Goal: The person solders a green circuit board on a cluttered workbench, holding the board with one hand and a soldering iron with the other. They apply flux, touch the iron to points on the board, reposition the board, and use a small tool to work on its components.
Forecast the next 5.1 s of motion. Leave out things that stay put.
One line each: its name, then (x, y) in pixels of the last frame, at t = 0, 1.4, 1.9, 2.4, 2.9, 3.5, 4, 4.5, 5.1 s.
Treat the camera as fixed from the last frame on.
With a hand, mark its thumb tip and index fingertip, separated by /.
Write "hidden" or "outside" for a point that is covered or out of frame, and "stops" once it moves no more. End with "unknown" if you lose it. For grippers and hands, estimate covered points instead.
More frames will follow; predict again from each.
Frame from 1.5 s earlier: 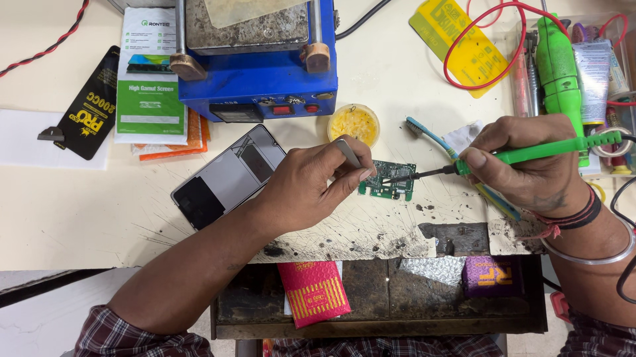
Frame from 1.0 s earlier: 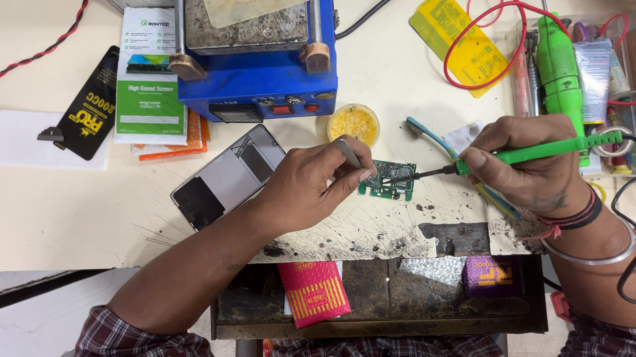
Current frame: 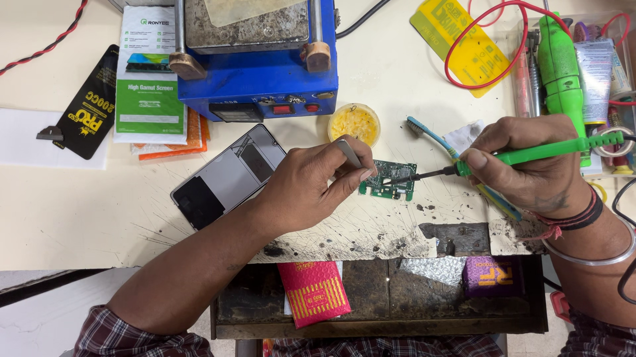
green soldering iron: (517, 156) (518, 156) (518, 156) (517, 155) (517, 153) (543, 132) (540, 129) (550, 128) (529, 122)
metal tweezers: (356, 162) (357, 163) (357, 163) (358, 163) (359, 164) (324, 141) (322, 138) (342, 139) (347, 136)
left hand: (367, 176)/(363, 163) (367, 176)/(365, 165) (368, 176)/(366, 165) (367, 176)/(365, 165) (368, 175)/(366, 163) (348, 151)/(344, 140) (343, 149)/(341, 137) (356, 154)/(350, 133) (365, 161)/(356, 133)
right hand: (472, 152)/(478, 161) (472, 151)/(477, 160) (472, 152)/(478, 161) (474, 150)/(479, 160) (474, 149)/(479, 158) (528, 113)/(528, 125) (529, 107)/(530, 120) (519, 105)/(517, 123) (507, 102)/(502, 117)

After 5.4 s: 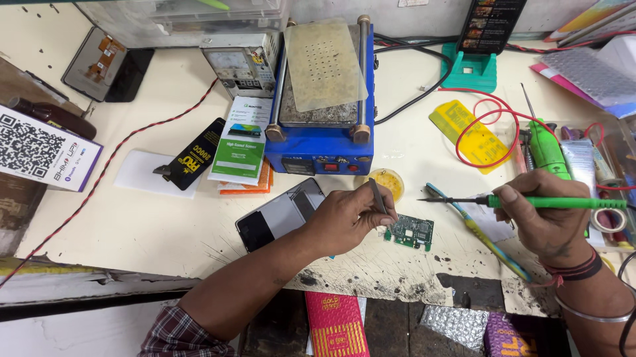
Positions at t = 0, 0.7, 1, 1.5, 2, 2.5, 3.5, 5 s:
green soldering iron: (527, 201) (511, 213) (516, 217) (523, 228) (534, 224) (541, 225) outside hidden
left hand: (391, 221)/(387, 204) (397, 226)/(391, 211) (396, 227)/(391, 213) (396, 230)/(387, 220) (392, 228)/(387, 215) (393, 229)/(386, 217) (391, 219)/(385, 205) (401, 225)/(394, 211)
right hand: (506, 186)/(506, 196) (491, 203)/(490, 213) (492, 206)/(492, 216) (486, 216)/(494, 226) (501, 207)/(512, 220) (506, 209)/(517, 222) outside (533, 228)/(522, 211)

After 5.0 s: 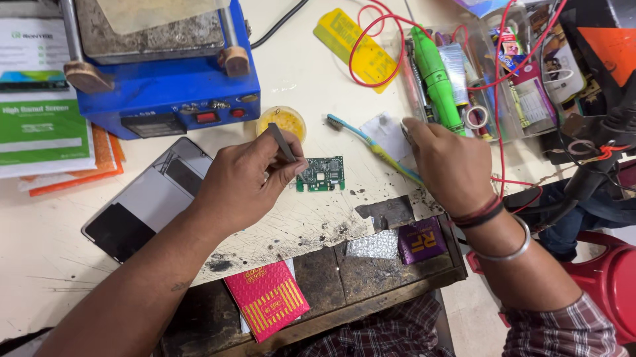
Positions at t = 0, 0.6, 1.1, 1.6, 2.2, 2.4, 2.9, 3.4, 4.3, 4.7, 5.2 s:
metal tweezers: (287, 152) (297, 148) (299, 145) stops
right hand: (417, 138)/(408, 123) (401, 123)/(386, 109) (393, 111)/(396, 105) (393, 108)/(388, 99) (393, 108)/(380, 94) (390, 104)/(373, 93) (397, 106)/(370, 93) (396, 113)/(369, 96) (353, 169)/(347, 152) (359, 167)/(355, 155) (342, 163)/(336, 155)

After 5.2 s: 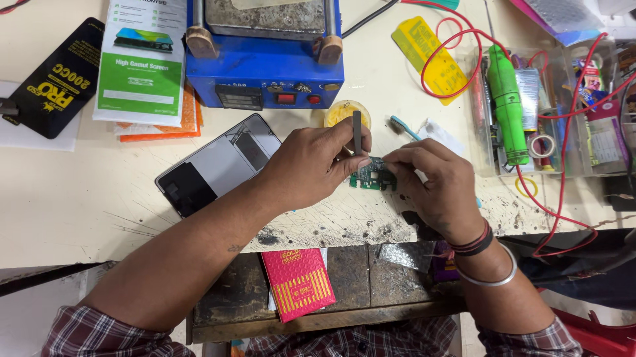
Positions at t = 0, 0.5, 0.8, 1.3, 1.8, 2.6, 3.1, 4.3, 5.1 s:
metal tweezers: (358, 139) (351, 138) (349, 142) (345, 138) (344, 141) (345, 139) (345, 139) (350, 139) (351, 139)
right hand: (395, 168)/(391, 159) (378, 178)/(377, 169) (375, 180)/(374, 170) (374, 183)/(373, 171) (373, 186)/(371, 174) (372, 182)/(369, 174) stops

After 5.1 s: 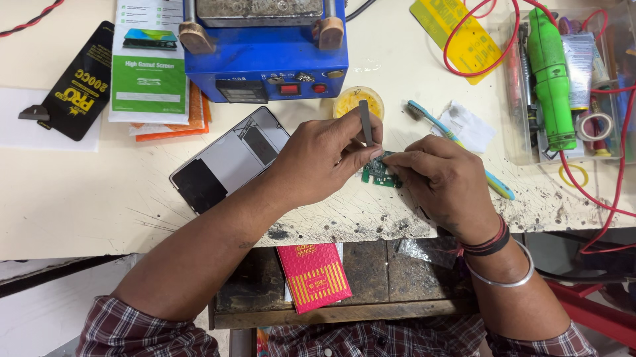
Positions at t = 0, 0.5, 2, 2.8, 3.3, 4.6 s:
metal tweezers: (367, 127) (368, 127) (368, 128) (365, 130) (363, 128) (362, 140)
right hand: (395, 169)/(391, 160) (397, 167)/(392, 159) (397, 167)/(393, 158) (395, 168)/(390, 159) (396, 168)/(391, 159) (403, 167)/(405, 158)

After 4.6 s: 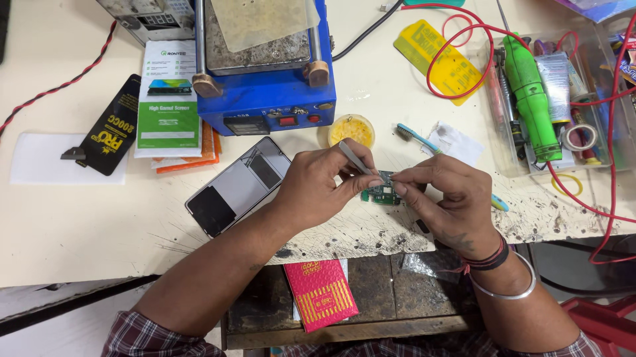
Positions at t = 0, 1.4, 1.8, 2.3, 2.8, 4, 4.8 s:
metal tweezers: (358, 163) (367, 171) (369, 176) (370, 172) (368, 173) (355, 176) (359, 174)
left hand: (379, 181)/(367, 164) (371, 209)/(367, 166) (369, 214)/(364, 171) (368, 216)/(360, 167) (365, 211)/(364, 168) (374, 228)/(385, 165) (376, 226)/(379, 166)
right hand: (399, 185)/(400, 177) (396, 191)/(395, 180) (394, 194)/(394, 183) (397, 195)/(397, 185) (401, 196)/(398, 187) (406, 197)/(407, 191) (404, 192)/(406, 185)

